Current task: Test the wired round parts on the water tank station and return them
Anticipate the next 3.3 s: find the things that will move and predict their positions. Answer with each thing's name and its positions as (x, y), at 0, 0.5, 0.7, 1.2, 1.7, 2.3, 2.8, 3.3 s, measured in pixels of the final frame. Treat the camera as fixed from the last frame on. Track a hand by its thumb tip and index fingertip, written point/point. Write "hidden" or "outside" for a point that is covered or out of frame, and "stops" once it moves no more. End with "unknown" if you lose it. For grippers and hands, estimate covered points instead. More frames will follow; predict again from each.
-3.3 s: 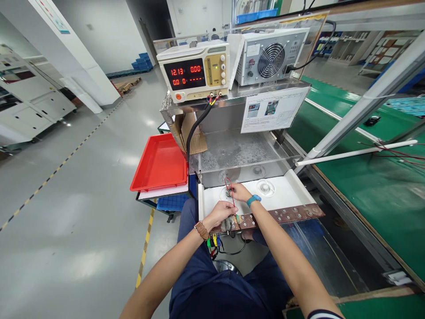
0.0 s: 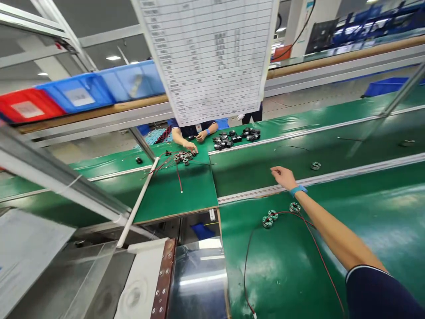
round green circuit part with red and black wires: (316, 166) (308, 166) (300, 165) outside outside outside outside outside
right hand: (273, 172)/(270, 170) (299, 168)/(310, 167) (291, 167)/(296, 167) outside/(155, 314) outside outside outside outside

